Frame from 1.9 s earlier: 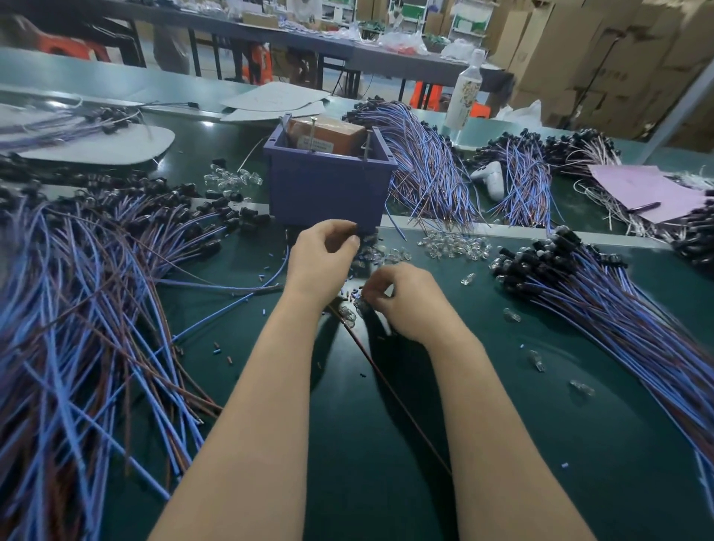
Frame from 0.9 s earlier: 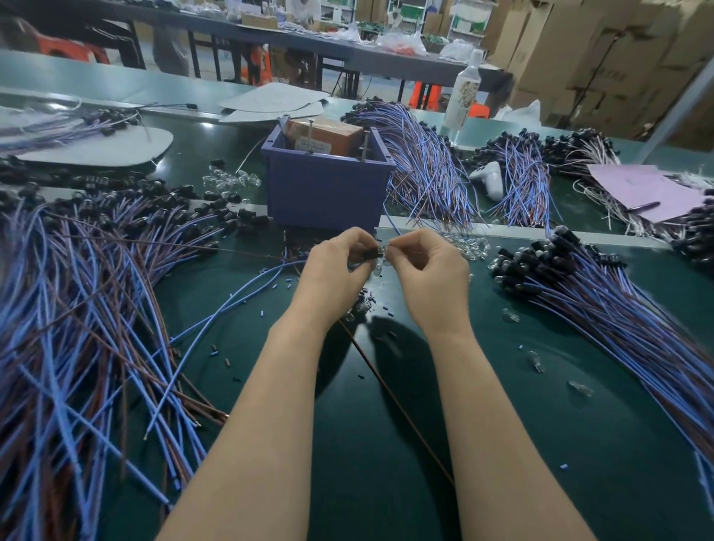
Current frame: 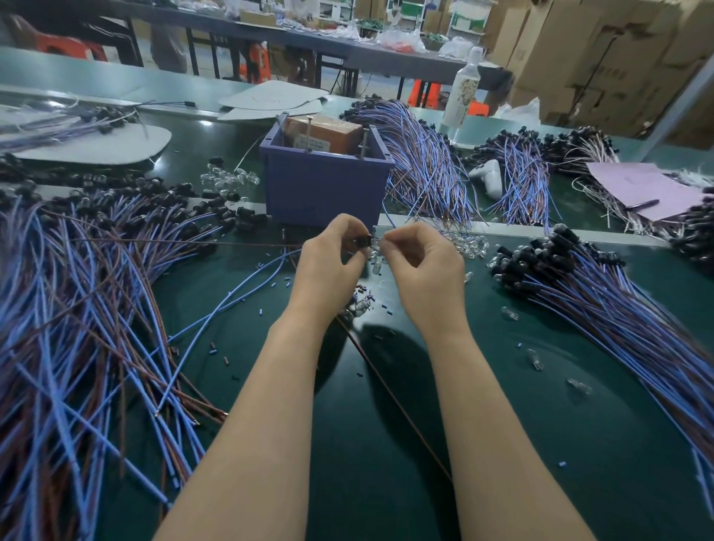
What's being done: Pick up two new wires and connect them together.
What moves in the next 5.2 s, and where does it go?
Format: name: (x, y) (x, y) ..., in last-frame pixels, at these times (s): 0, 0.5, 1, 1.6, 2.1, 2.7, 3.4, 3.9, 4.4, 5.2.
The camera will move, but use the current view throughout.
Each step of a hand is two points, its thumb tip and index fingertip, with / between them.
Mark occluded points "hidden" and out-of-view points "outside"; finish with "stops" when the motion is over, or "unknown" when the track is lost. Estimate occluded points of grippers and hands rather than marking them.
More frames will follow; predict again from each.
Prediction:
blue and brown wire pair with black socket: (281, 261) (280, 260) (276, 263) (277, 291) (278, 288) (271, 279) (271, 288) (259, 319) (253, 339) (272, 279)
small clear light bulb: (378, 242) (384, 245) (382, 250) (394, 257) (384, 255) (374, 246) (389, 259) (390, 260) (390, 259) (375, 245)
left hand: (363, 250)/(369, 236) (369, 255)/(374, 244) (372, 259)/(378, 248) (385, 264)/(383, 256) (374, 261)/(381, 250) (364, 256)/(371, 245) (380, 263)/(381, 254) (383, 262)/(382, 259) (380, 265)/(386, 259) (362, 253)/(375, 240)
right hand: (384, 241)/(382, 237) (390, 242)/(386, 239) (391, 245)/(386, 243) (395, 253)/(395, 252) (389, 256)/(381, 247) (381, 247)/(375, 240) (396, 255)/(388, 253) (395, 259)/(389, 254) (391, 254)/(384, 248) (384, 245)/(378, 239)

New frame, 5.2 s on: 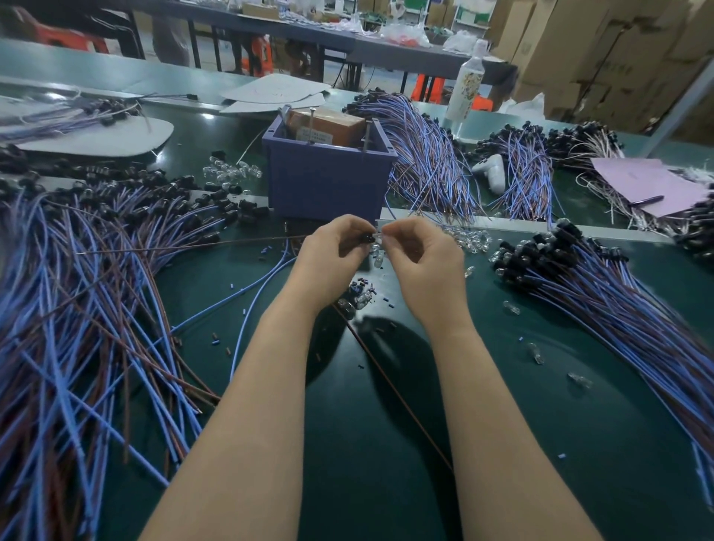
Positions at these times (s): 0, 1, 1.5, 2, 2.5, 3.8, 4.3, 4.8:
blue and brown wire pair with black socket: (274, 271) (270, 278) (272, 271) (351, 214) (357, 233) (362, 266) stops
small clear light bulb: (377, 238) (391, 246) hidden hidden hidden hidden hidden hidden
left hand: (365, 246)/(378, 233) (382, 250)/(385, 247) (380, 242)/(384, 235) (329, 187)/(351, 195) (345, 204)/(358, 219) (337, 213)/(333, 200) (342, 209)/(335, 190) (337, 210)/(331, 194)
right hand: (387, 238)/(380, 232) (397, 240)/(395, 237) (383, 243)/(386, 241) (461, 236)/(452, 234) (390, 228)/(389, 212) (378, 246)/(379, 214) (373, 250)/(369, 222) (374, 246)/(370, 219)

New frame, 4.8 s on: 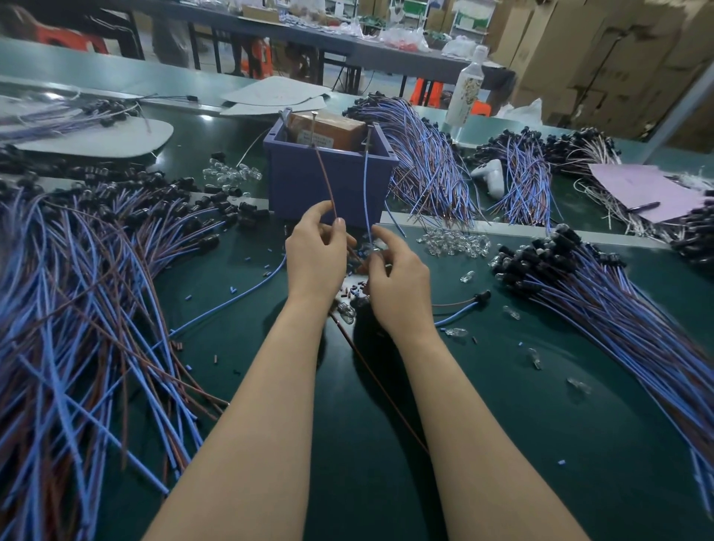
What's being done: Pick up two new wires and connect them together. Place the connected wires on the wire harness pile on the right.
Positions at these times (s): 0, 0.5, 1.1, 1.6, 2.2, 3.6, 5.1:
blue and brown wire pair with black socket: (364, 271) (362, 270) (361, 272) (406, 220) (681, 214) (640, 303) hidden
left hand: (338, 214)/(332, 197) (334, 211)/(326, 195) (338, 213)/(332, 195) (432, 142)/(445, 150) (585, 206)/(579, 274) (614, 288)/(602, 292) (250, 203)/(258, 206)
right hand: (375, 250)/(370, 223) (377, 250)/(372, 223) (372, 249)/(368, 221) (396, 229)/(395, 227) (702, 235)/(691, 226) (640, 310)/(633, 307) (302, 235)/(299, 239)

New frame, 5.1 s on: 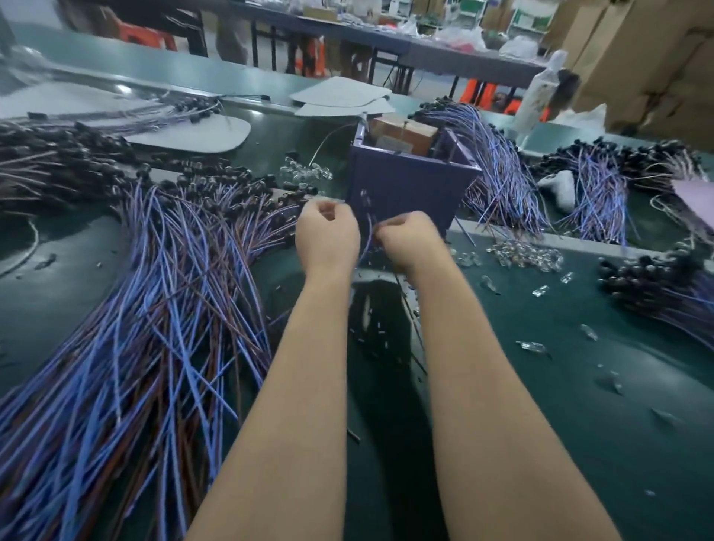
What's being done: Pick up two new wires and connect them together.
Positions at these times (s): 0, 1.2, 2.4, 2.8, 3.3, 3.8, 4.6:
blue and brown wire pair with black socket: (369, 234) (515, 250) (550, 264) (530, 264) (442, 251) (431, 278) (447, 289)
left hand: (339, 204)/(345, 207) (417, 250)/(420, 268) (384, 228)/(396, 226) (466, 243)/(466, 247) (389, 231)/(401, 231) (396, 240)/(405, 236) (391, 220)/(382, 197)
right hand: (380, 237)/(374, 239) (564, 249)/(547, 253) (521, 249)/(516, 251) (478, 237)/(479, 240) (460, 233)/(451, 225) (440, 262)/(443, 260) (500, 245)/(498, 223)

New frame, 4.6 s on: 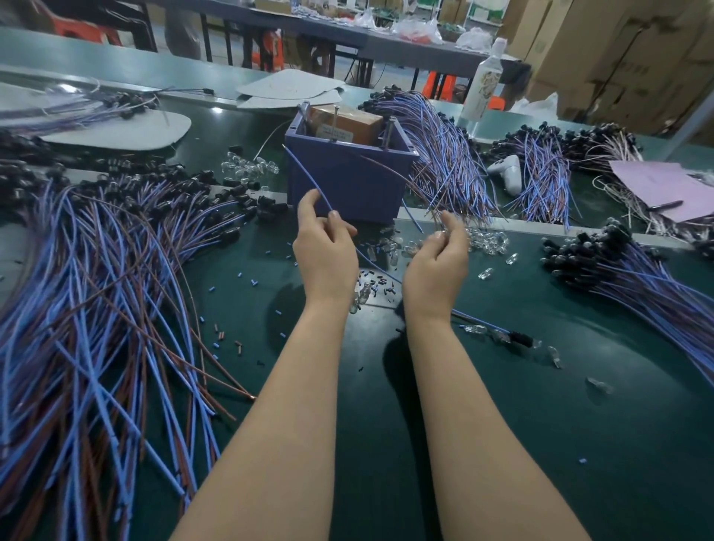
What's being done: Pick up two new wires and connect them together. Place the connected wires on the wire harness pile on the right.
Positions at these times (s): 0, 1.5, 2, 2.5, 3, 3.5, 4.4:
blue and brown wire pair with black socket: (393, 279) (370, 272) (368, 276) (366, 273) (365, 275) (431, 193) (705, 326)
left hand: (330, 211)/(321, 188) (342, 221)/(332, 186) (347, 219)/(342, 186) (350, 217)/(345, 184) (352, 216)/(350, 186) (437, 143)/(448, 136) (682, 307)/(683, 308)
right hand: (441, 231)/(440, 209) (392, 239)/(394, 205) (382, 246)/(377, 220) (377, 245)/(369, 227) (377, 245)/(366, 225) (419, 198)/(410, 205) outside

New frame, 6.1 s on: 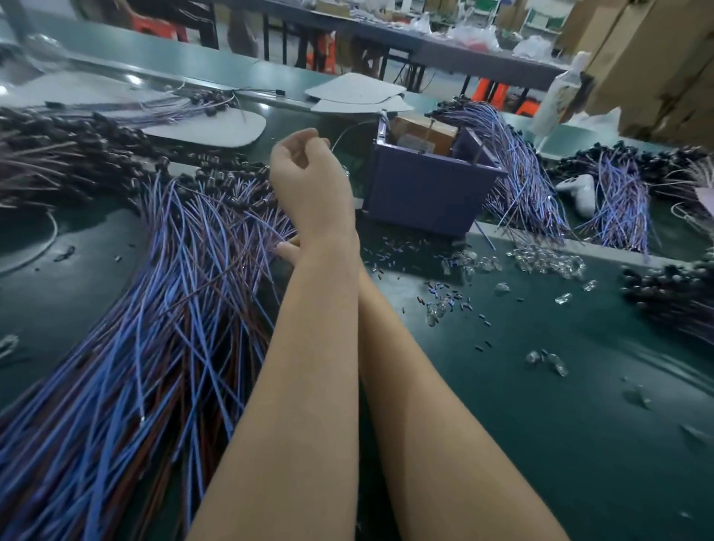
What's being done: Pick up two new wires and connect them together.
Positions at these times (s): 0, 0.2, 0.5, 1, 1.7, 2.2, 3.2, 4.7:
blue and brown wire pair with black socket: (290, 226) (373, 226) (491, 226) (524, 238) (565, 263) (566, 263) (477, 250) (458, 283)
left hand: (315, 151)/(319, 134) (339, 152)/(342, 134) (473, 190)/(474, 221) (525, 226)/(523, 242) (460, 252)/(465, 259) (458, 244)/(464, 260) (436, 222)/(448, 224) (445, 231)/(454, 228)

